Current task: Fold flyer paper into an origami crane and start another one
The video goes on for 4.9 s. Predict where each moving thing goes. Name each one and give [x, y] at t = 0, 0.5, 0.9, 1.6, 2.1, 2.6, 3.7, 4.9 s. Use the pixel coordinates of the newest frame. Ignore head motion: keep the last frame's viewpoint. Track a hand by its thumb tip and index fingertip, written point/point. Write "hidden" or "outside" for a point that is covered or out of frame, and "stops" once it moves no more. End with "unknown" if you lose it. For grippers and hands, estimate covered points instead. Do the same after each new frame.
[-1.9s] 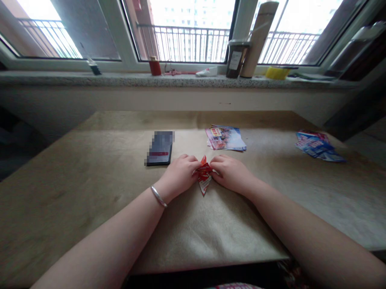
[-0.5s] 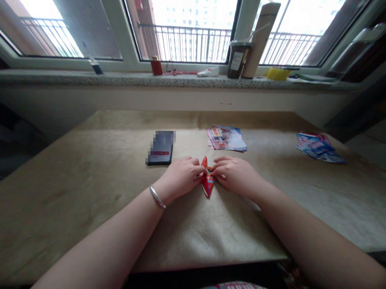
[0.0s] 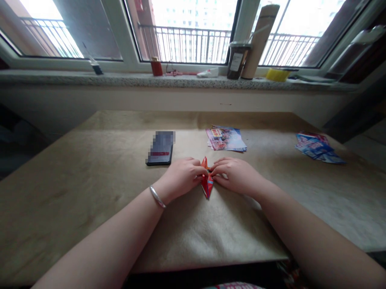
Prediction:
left hand: [203, 177]/[206, 178] [207, 178]/[210, 177] [205, 177]/[203, 179] [205, 177]/[199, 180] [207, 176]/[209, 173] [207, 181]/[211, 176] [205, 175]/[203, 173] [204, 172]/[201, 173]
right hand: [214, 177]/[210, 178] [213, 170]/[211, 171] [213, 174]/[215, 176] [212, 172]/[217, 175] [212, 173]/[215, 170] [211, 184]/[213, 176] [210, 175]/[208, 174] [208, 173]/[207, 173]

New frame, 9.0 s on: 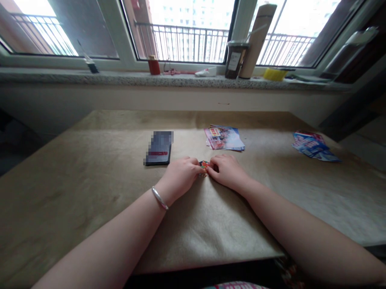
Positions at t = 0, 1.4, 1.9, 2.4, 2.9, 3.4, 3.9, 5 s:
red folded flyer origami: [204, 168] [205, 169] [205, 169] [204, 168] [205, 168] [205, 168] [206, 170] [209, 181]
left hand: [199, 173]/[204, 175] [199, 174]/[202, 178] [196, 175]/[198, 179] [195, 175]/[195, 180] [194, 176]/[195, 179] [194, 173]/[195, 175] [200, 174]/[203, 172] [201, 178]/[201, 177]
right hand: [207, 168]/[212, 172] [209, 173]/[209, 176] [211, 174]/[211, 177] [212, 174]/[213, 177] [214, 175]/[212, 176] [214, 172]/[214, 175] [213, 170]/[209, 168] [214, 175]/[206, 174]

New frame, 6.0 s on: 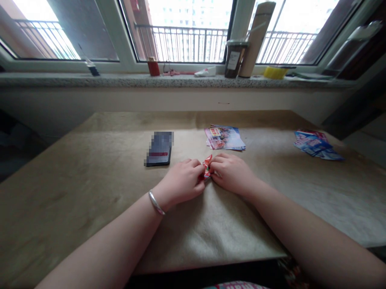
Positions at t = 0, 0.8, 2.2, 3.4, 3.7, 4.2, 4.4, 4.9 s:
left hand: [203, 181]/[203, 177] [204, 175]/[201, 174] [200, 172]/[200, 175] [198, 172]/[197, 174] [198, 172]/[197, 174] [196, 175]/[199, 177] [196, 174]/[199, 176] [200, 174]/[197, 178]

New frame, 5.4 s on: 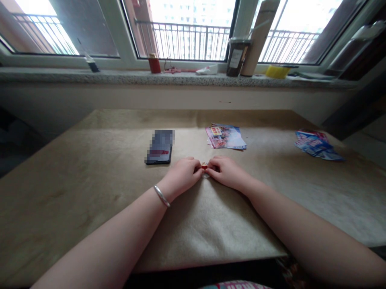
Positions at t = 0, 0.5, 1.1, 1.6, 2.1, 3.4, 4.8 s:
left hand: [203, 170]/[200, 175] [203, 173]/[200, 176] [202, 170]/[199, 173] [202, 172]/[201, 172] [201, 173]/[204, 177] [195, 175]/[200, 178] [198, 168]/[201, 165]
right hand: [207, 170]/[212, 174] [206, 173]/[206, 175] [208, 170]/[213, 174] [208, 171]/[211, 171] [209, 172]/[210, 174] [213, 176]/[211, 178] [214, 171]/[212, 165]

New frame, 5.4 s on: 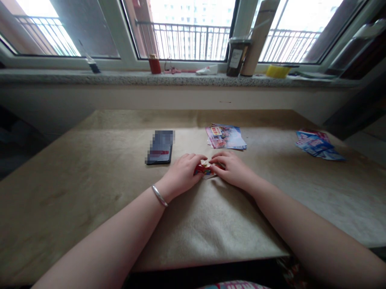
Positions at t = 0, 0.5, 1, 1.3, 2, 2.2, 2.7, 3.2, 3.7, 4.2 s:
left hand: [201, 173]/[207, 161] [202, 173]/[209, 155] [198, 168]/[207, 162] [205, 174]/[206, 170] [206, 177]/[205, 177] [204, 174]/[206, 175] [205, 175]/[204, 175] [203, 174]/[202, 176] [201, 174]/[203, 177] [199, 173]/[201, 175]
right hand: [210, 167]/[209, 164] [213, 168]/[211, 167] [214, 170]/[212, 169] [214, 171]/[211, 171] [212, 177]/[211, 177] [210, 175]/[209, 176] [210, 174]/[209, 176] [209, 175]/[208, 176] [210, 174]/[207, 175] [208, 171]/[212, 174]

